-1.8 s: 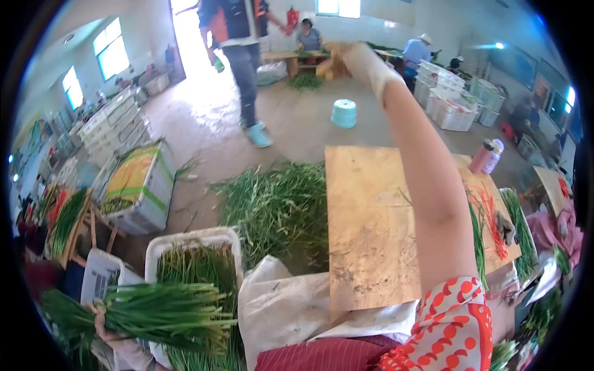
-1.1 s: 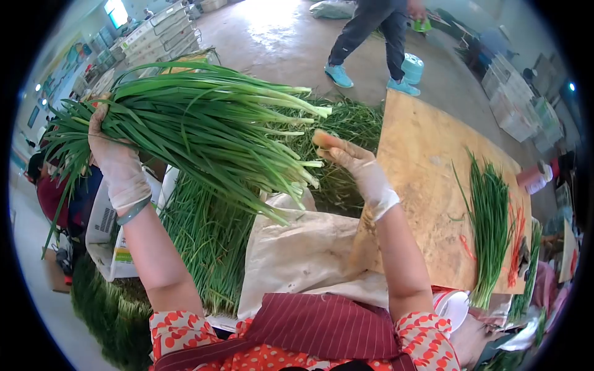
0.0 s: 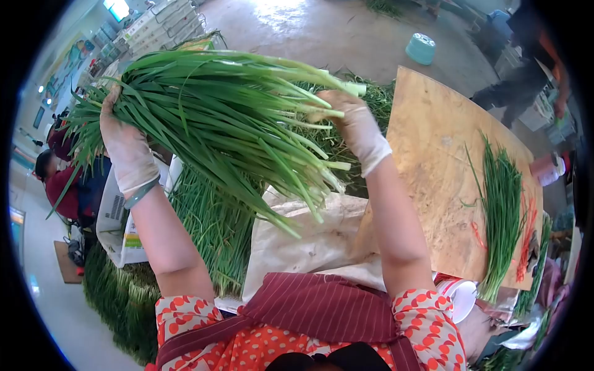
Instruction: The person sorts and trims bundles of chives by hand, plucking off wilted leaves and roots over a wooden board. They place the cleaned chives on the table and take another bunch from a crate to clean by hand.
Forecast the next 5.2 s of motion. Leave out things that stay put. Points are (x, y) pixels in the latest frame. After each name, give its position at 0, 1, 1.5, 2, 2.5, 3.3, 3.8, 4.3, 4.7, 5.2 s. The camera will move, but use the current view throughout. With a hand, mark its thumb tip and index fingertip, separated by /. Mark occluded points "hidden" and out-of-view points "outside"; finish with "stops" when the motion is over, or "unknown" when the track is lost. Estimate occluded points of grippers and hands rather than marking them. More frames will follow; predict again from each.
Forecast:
large bunch of green chives: (204, 113) (222, 119) (278, 94) (284, 76) (255, 79) (232, 115) (225, 121) (213, 127) (220, 122) (216, 121)
left hand: (118, 95)/(123, 85) (156, 99)/(148, 78) (266, 42)/(260, 25) (202, 30)/(197, 17) (152, 49)/(156, 37) (142, 95)/(146, 78) (138, 111)/(142, 98) (155, 126)/(139, 114) (140, 122)/(134, 111) (141, 119)/(139, 108)
right hand: (320, 102)/(311, 98) (338, 143)/(337, 133) unknown

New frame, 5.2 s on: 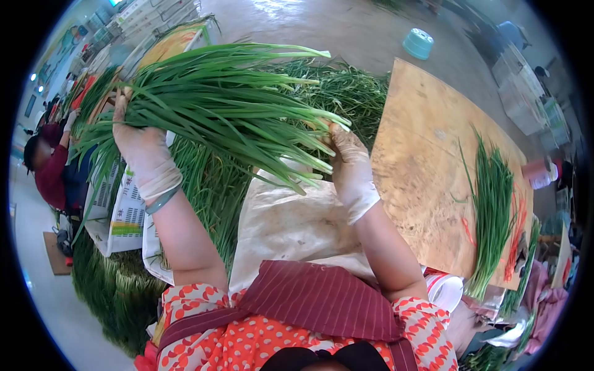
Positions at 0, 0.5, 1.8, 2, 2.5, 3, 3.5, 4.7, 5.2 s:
large bunch of green chives: (204, 102) (209, 106) (206, 126) (207, 128) (211, 130) (203, 135) (189, 147) (191, 156) (177, 154)
left hand: (127, 101)/(125, 89) (134, 96)/(128, 82) (103, 110)/(117, 85) (104, 113)/(112, 89) (99, 119)/(109, 93) (100, 133)/(102, 105) (95, 142)/(102, 114) (84, 154)/(86, 136) (88, 153)/(89, 132)
right hand: (338, 124)/(329, 126) (364, 121)/(357, 128) (325, 132)/(316, 131) (335, 117)/(324, 121) (343, 123)/(334, 128) (336, 133)/(325, 135) (368, 126)/(371, 110) (303, 162)/(293, 153) (367, 115)/(363, 111)

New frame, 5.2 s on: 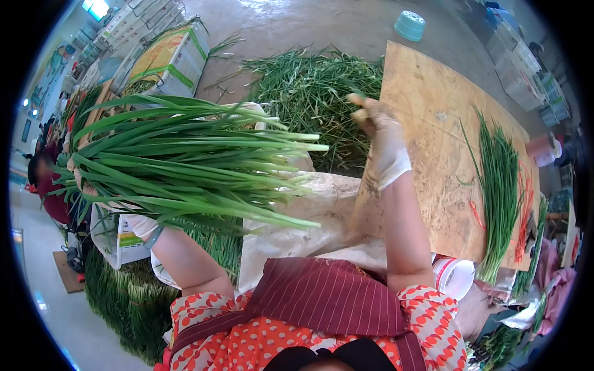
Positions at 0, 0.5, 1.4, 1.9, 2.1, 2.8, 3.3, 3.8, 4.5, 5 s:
large bunch of green chives: (172, 162) (184, 149) (194, 143) (194, 140) (195, 141) (185, 142) (175, 138) (153, 151) (407, 54) (384, 142)
left hand: (83, 172)/(82, 152) (91, 173)/(90, 143) (106, 146)/(112, 122) (105, 142)/(108, 122) (109, 147)/(111, 126) (108, 144)/(108, 127) (100, 139)/(105, 115) (76, 159)/(81, 132) outside (339, 107)/(341, 106)
right hand: (362, 102)/(358, 98) (287, 157)/(276, 141) (280, 143)/(273, 140) (296, 127)/(286, 128) (337, 112)/(330, 112) (266, 141)/(262, 102) (288, 116)/(288, 120) (407, 167)/(427, 148) (511, 166)/(517, 150) (473, 134)/(475, 118)

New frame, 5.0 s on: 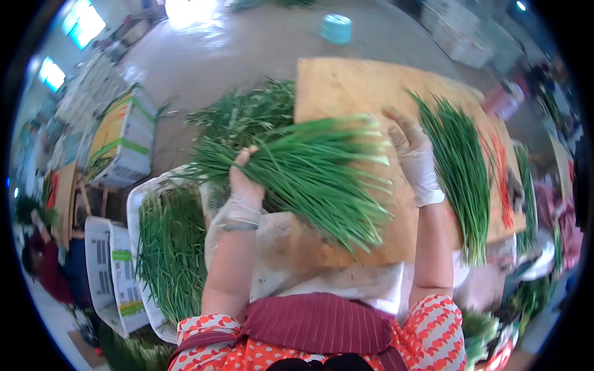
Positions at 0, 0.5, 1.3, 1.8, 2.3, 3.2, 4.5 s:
large bunch of green chives: (304, 172) (305, 163) (354, 155) (355, 160) (347, 157) (335, 152) (341, 152)
left hand: (248, 154)/(250, 152) (261, 119)/(262, 117) (294, 166)/(286, 149) (339, 197)/(328, 170) (323, 195)/(329, 177) (357, 216)/(346, 178) (238, 122)/(249, 125)
right hand: (389, 131)/(388, 112) (352, 176)/(357, 152) (397, 181)/(414, 164) (367, 214)/(378, 197) (369, 210)/(366, 208) (309, 98)/(313, 95) (300, 90)/(296, 79)

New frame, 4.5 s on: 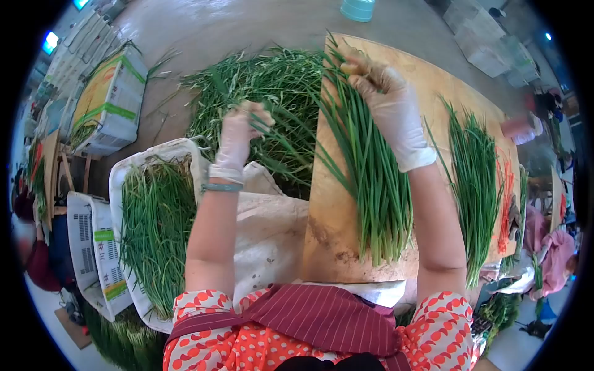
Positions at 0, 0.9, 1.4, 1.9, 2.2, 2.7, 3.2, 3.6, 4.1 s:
large bunch of green chives: (371, 162) (371, 162) (381, 165) (389, 164) (390, 173) (390, 172) (389, 169) (409, 172) (421, 180)
left hand: (249, 102)/(263, 107) (200, 135)/(222, 141) (323, 172)/(324, 160) (347, 224)/(339, 194) (355, 214)/(361, 191) (356, 212)/(364, 193) (352, 213)/(360, 191) (364, 206)/(374, 187) (384, 212)/(412, 191)
right hand: (352, 83)/(348, 66) (350, 164)/(368, 118) (409, 214)/(416, 192) (381, 225)/(391, 210) (396, 220)/(397, 217) (404, 231)/(404, 221) (378, 234)/(387, 232) (382, 238)/(391, 232) (390, 221)/(396, 224)

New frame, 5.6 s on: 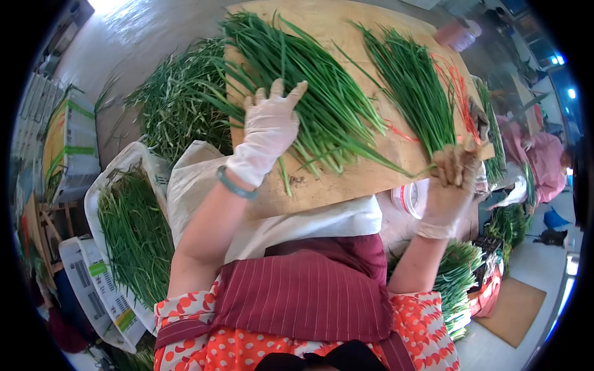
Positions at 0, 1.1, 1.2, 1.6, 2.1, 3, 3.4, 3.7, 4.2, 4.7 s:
large bunch of green chives: (302, 88) (302, 88) (302, 88) (302, 88) (290, 83) stops
left hand: (291, 111)/(301, 86) (350, 142)/(368, 127) (344, 134)/(362, 119) (344, 85)/(367, 72) (270, 143)/(276, 126) (307, 125)/(318, 112) (286, 110)/(304, 97) (277, 131)/(289, 114) (283, 117)/(298, 94) (287, 119)/(291, 88)
right hand: (481, 150)/(470, 147) (390, 144)/(383, 144) (391, 135)/(384, 136) (403, 109)/(395, 102) (301, 132)/(306, 121) (381, 116)/(370, 118) (310, 151)/(319, 141) (311, 141)/(315, 140) (321, 133)/(329, 131) (366, 121)/(352, 123)

